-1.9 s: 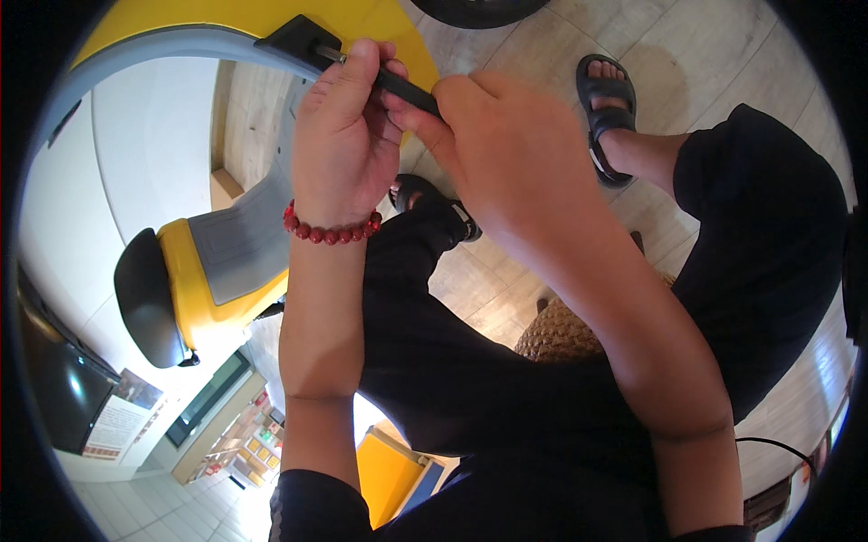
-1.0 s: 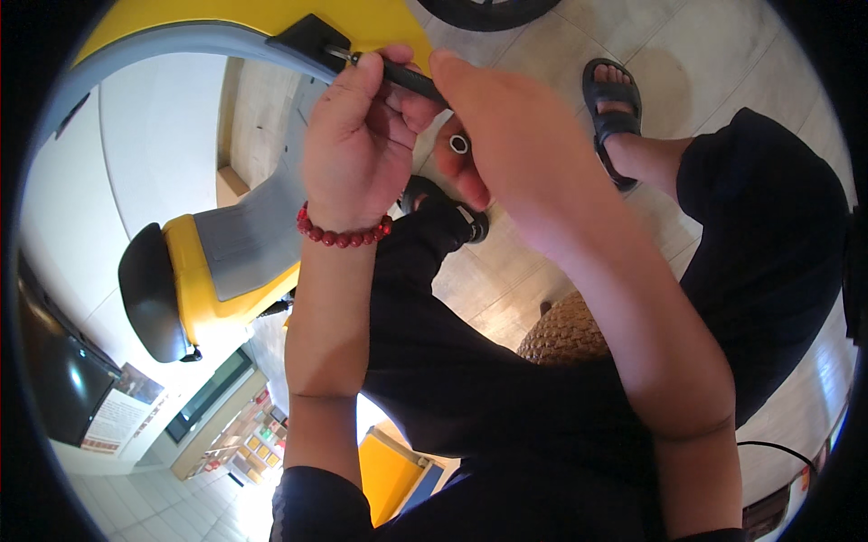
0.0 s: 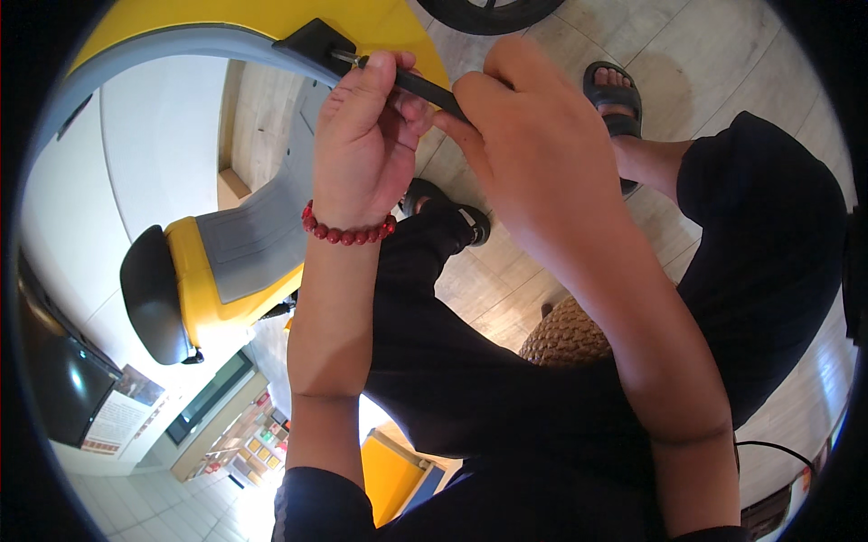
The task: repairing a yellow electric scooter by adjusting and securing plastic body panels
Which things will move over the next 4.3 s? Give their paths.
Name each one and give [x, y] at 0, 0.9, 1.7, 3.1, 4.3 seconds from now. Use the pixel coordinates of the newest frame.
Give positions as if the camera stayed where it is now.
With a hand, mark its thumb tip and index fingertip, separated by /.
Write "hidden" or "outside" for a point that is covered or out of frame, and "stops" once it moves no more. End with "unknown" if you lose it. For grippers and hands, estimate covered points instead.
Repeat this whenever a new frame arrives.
black L-shaped socket wrench with screwdriver bit: [422, 88] [418, 75] [412, 98] [401, 82] [422, 95]
right hand: [449, 118]/[477, 96] [431, 88]/[440, 119] [427, 127]/[453, 140] [419, 95]/[436, 141] [425, 123]/[444, 127]

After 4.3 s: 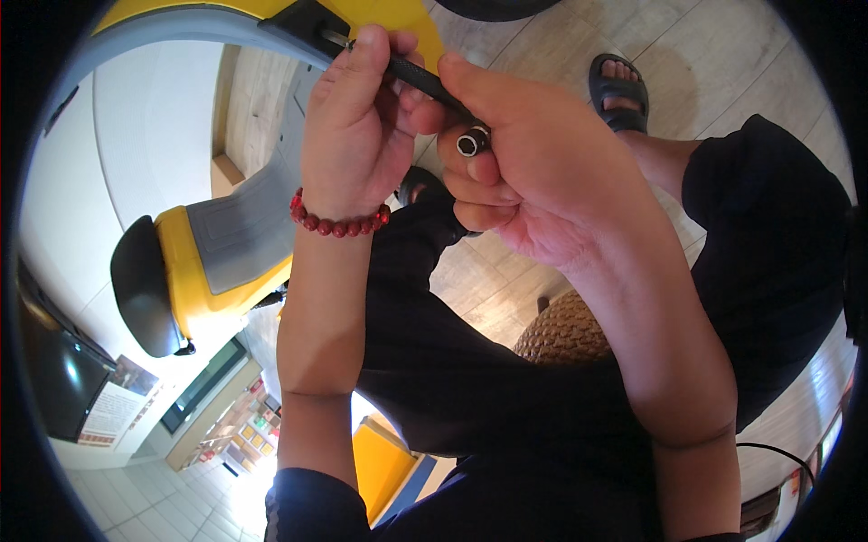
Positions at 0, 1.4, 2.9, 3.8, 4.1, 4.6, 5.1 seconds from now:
black L-shaped socket wrench with screwdriver bit: [420, 80] [412, 83] [482, 140] [445, 192] [445, 187] [362, 81] [328, 64]
left hand: [355, 33]/[401, 42] [355, 32]/[402, 55] [487, 99]/[478, 122] [458, 179]/[431, 190] [457, 171]/[430, 183] [349, 62]/[372, 77] [325, 49]/[350, 59]
right hand: [423, 110]/[444, 116] [419, 117]/[452, 106] [489, 55]/[518, 58] [354, 21]/outside [353, 10]/outside unknown

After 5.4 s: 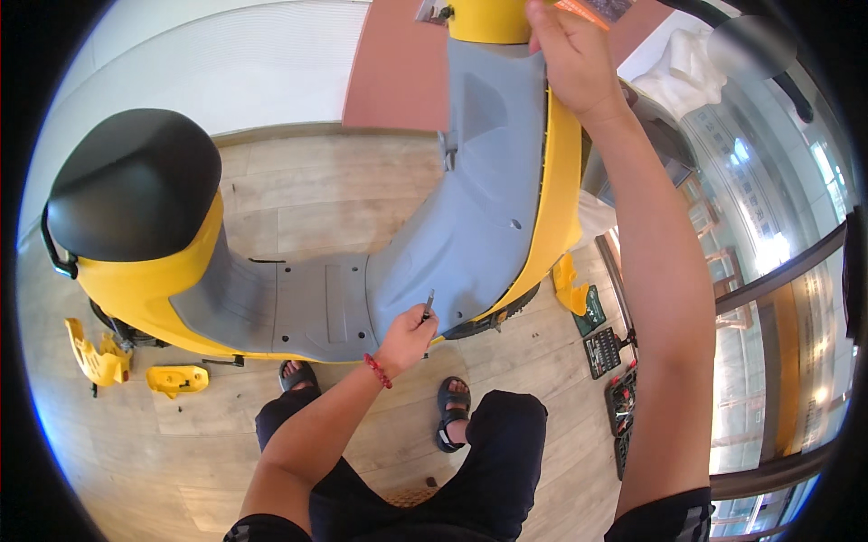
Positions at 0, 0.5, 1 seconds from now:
black L-shaped socket wrench with screwdriver bit: [425, 320] [421, 321] [486, 183]
left hand: [434, 318]/[432, 329] [433, 320]/[430, 329] [523, 197]/[490, 150]
right hand: [536, 3]/[526, 31] [537, 16]/[542, 46] [540, 9]/[543, 38]

